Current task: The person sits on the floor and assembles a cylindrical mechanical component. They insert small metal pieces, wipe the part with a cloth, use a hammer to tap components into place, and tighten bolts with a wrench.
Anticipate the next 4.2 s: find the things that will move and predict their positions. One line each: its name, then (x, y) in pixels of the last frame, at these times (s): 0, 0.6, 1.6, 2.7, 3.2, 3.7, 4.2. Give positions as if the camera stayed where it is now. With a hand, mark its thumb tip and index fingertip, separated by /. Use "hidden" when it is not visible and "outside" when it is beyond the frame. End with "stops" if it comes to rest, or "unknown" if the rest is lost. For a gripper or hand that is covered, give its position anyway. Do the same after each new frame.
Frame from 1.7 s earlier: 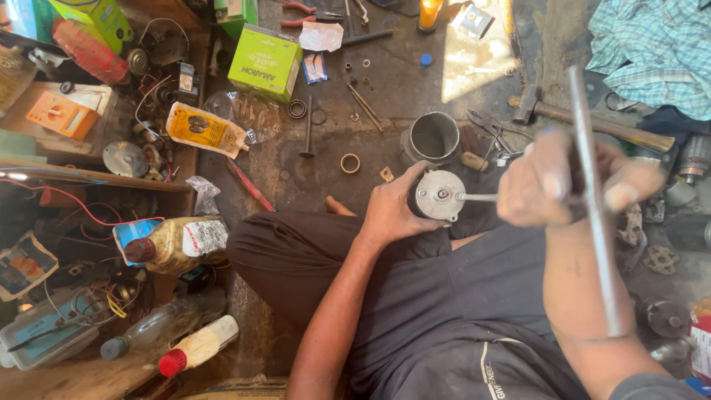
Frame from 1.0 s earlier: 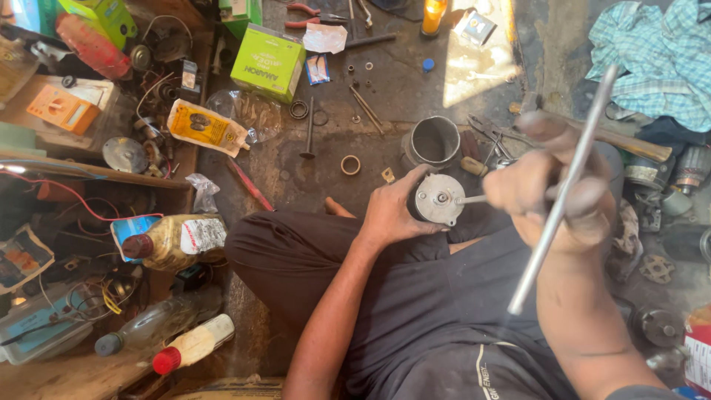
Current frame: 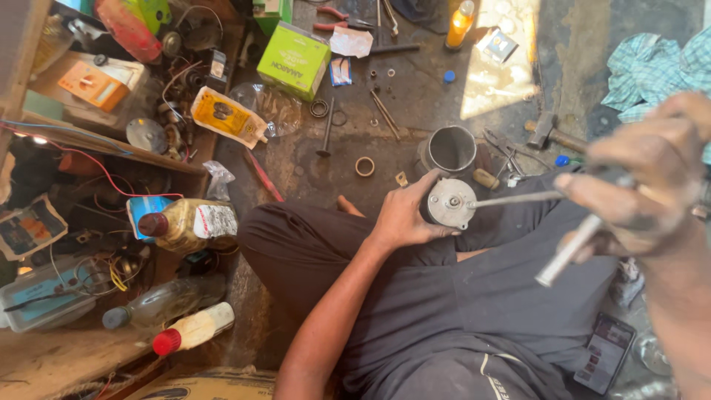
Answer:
T-handle socket wrench: (561, 194) (592, 220) (478, 81) stops
left hand: (458, 233)/(444, 168) (455, 236)/(444, 169) (447, 222)/(442, 171) (440, 214)/(446, 167) (439, 215)/(446, 167) (451, 217)/(455, 193) (451, 210)/(454, 187)
right hand: (571, 262)/(579, 187) (546, 200)/(585, 172) (402, 76)/(402, 68) (473, 207)/(472, 187) (457, 215)/(456, 194) (434, 110)/(431, 100) (381, 119)/(381, 121)

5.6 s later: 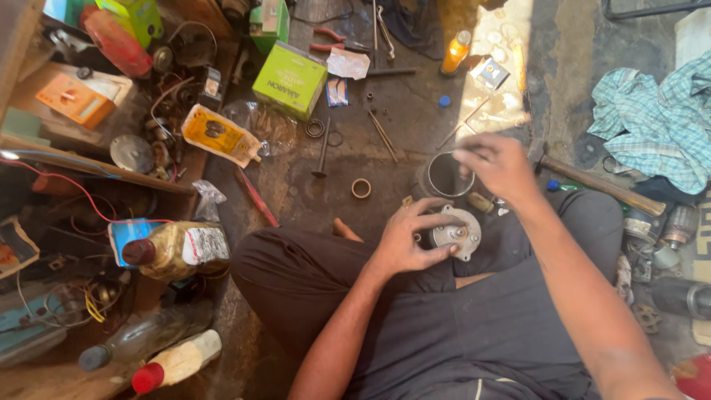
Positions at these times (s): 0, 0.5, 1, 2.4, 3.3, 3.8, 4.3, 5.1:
wooden-handled hammer: (591, 182) (591, 182) (591, 182) (591, 182) (591, 182) (591, 182) (584, 168) (518, 278)
small metal retaining clip: (457, 153) (472, 232) (467, 232) (467, 234) (465, 233) hidden hidden hidden
right hand: (457, 155)/(456, 146) (479, 234)/(476, 225) (474, 232)/(473, 218) (476, 237)/(472, 226) (471, 231)/(473, 224) (484, 241)/(477, 224) (544, 167)/(550, 150) (511, 236)/(493, 255)

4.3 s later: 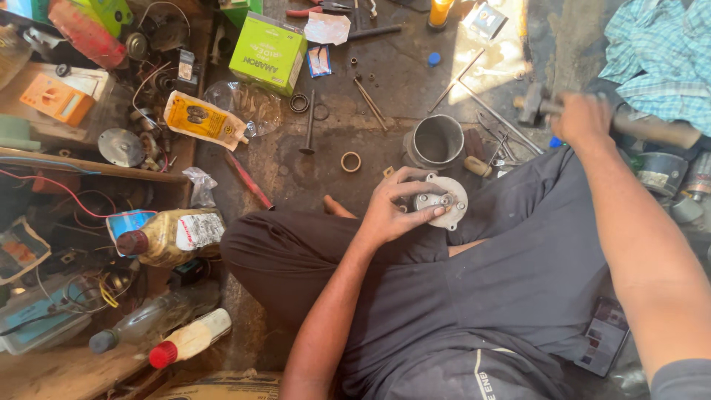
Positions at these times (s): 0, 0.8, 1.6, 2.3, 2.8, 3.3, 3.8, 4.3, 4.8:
wooden-handled hammer: (594, 118) (504, 247) (514, 236) (516, 234) (519, 252) (509, 252) (521, 242) (622, 127) (603, 119)
left hand: (441, 215)/(441, 191) (439, 217)/(439, 193) (438, 233)/(433, 185) (444, 232)/(438, 170) (442, 234)/(436, 167) (445, 234)/(439, 169) (446, 235)/(439, 171) (371, 196)/(373, 163) (384, 195)/(396, 192)
right hand: (550, 120)/(557, 100) (498, 202)/(480, 223) (524, 195)/(499, 214) (527, 190)/(503, 215) (513, 201)/(491, 225) (515, 199)/(494, 224) (533, 197)/(504, 220) (574, 98)/(595, 106) (434, 232)/(439, 180)

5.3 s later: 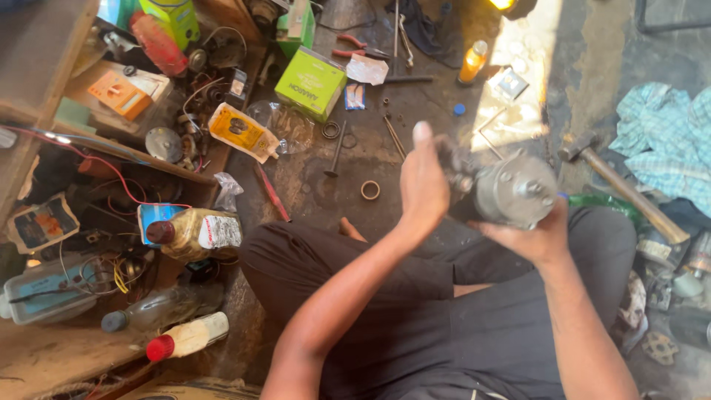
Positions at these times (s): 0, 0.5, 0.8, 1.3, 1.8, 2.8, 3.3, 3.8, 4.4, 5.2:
starter motor with silver end cap: (505, 191) (484, 153) (484, 168) (492, 157) (478, 162) (481, 183) (477, 196) (475, 195) (479, 203) (478, 203)
left hand: (421, 133)/(454, 163) (420, 134)/(447, 136) (430, 130)/(453, 142) (424, 132)/(447, 144) (421, 131)/(444, 143) (421, 158)/(440, 160) (426, 183)/(426, 161) (424, 187)/(425, 174) (431, 194)/(433, 186) (432, 204)/(428, 199)
right hand: (474, 223)/(495, 184) (456, 193)/(470, 163) (449, 203)/(468, 175) (461, 194)/(492, 156) (450, 199)/(469, 171) (447, 223)/(463, 198) (448, 232)/(458, 204) (445, 233)/(454, 202) (445, 237)/(458, 200) (445, 240)/(460, 197)

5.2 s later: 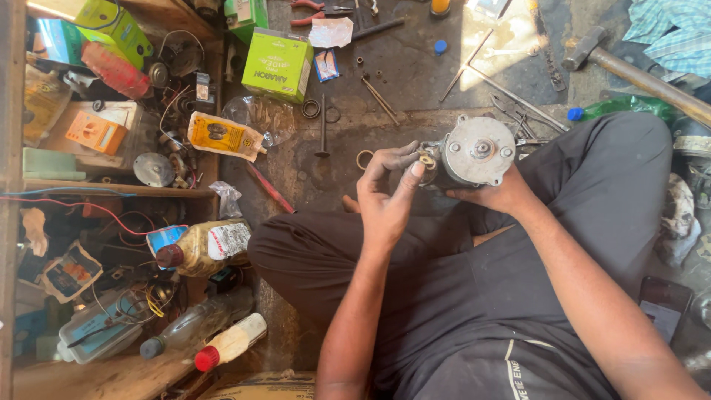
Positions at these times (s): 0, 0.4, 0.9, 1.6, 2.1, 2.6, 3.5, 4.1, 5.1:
small hex nut: (379, 73) (379, 73) (379, 73) (379, 73) (379, 73) (379, 73) (379, 67) (520, 63) (438, 197)
left hand: (421, 165)/(417, 161) (426, 168)/(419, 158) (427, 173)/(421, 142) (426, 167)/(392, 138) (424, 165)/(397, 139) (429, 170)/(405, 142) (452, 194)/(416, 168) (459, 201)/(407, 181) (465, 198)/(422, 186)
right hand: (450, 196)/(458, 148) (450, 196)/(456, 151) (449, 194)/(453, 152) (423, 150)/(412, 141) (426, 154)/(419, 144) (422, 160)/(418, 149) (378, 72)/(372, 57) (531, 57)/(535, 51) (448, 207)/(447, 190)

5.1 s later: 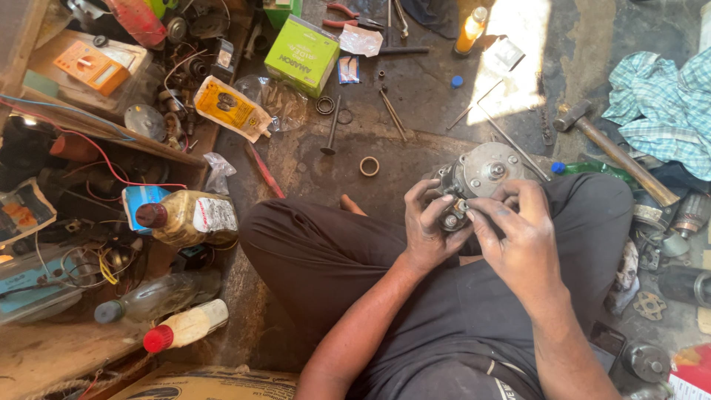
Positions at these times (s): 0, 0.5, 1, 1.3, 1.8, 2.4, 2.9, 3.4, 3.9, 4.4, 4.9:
starter motor with silver end cap: (483, 178) (484, 175) (484, 174) (487, 174) (490, 173) (481, 194) (491, 167) (495, 165) stops
steel ring spanner: (403, 10) (403, 10) (403, 10) (403, 10) (403, 10) (420, 15) (556, 111) (529, 219) (504, 260) (557, 214) (525, 252)
small hex nut: (462, 206) (465, 203) (465, 202) (465, 203) hidden hidden (467, 189) hidden hidden hidden hidden
left hand: (474, 217)/(446, 196) (473, 217)/(448, 200) (473, 216)/(441, 196) (476, 218)/(440, 196) (481, 203)/(467, 195) (477, 232)/(452, 207) (482, 203)/(451, 188) (478, 204)/(465, 198) (479, 200)/(471, 191) stops
right hand: (470, 217)/(474, 199) (467, 215)/(475, 198) (462, 213)/(476, 199) (478, 221)/(480, 202) (531, 84)/(524, 84) (423, 42)/(428, 38) (571, 139)/(560, 121) (529, 219)/(529, 202) (477, 266)/(481, 237) (577, 208)/(583, 199) (510, 277)/(504, 283)

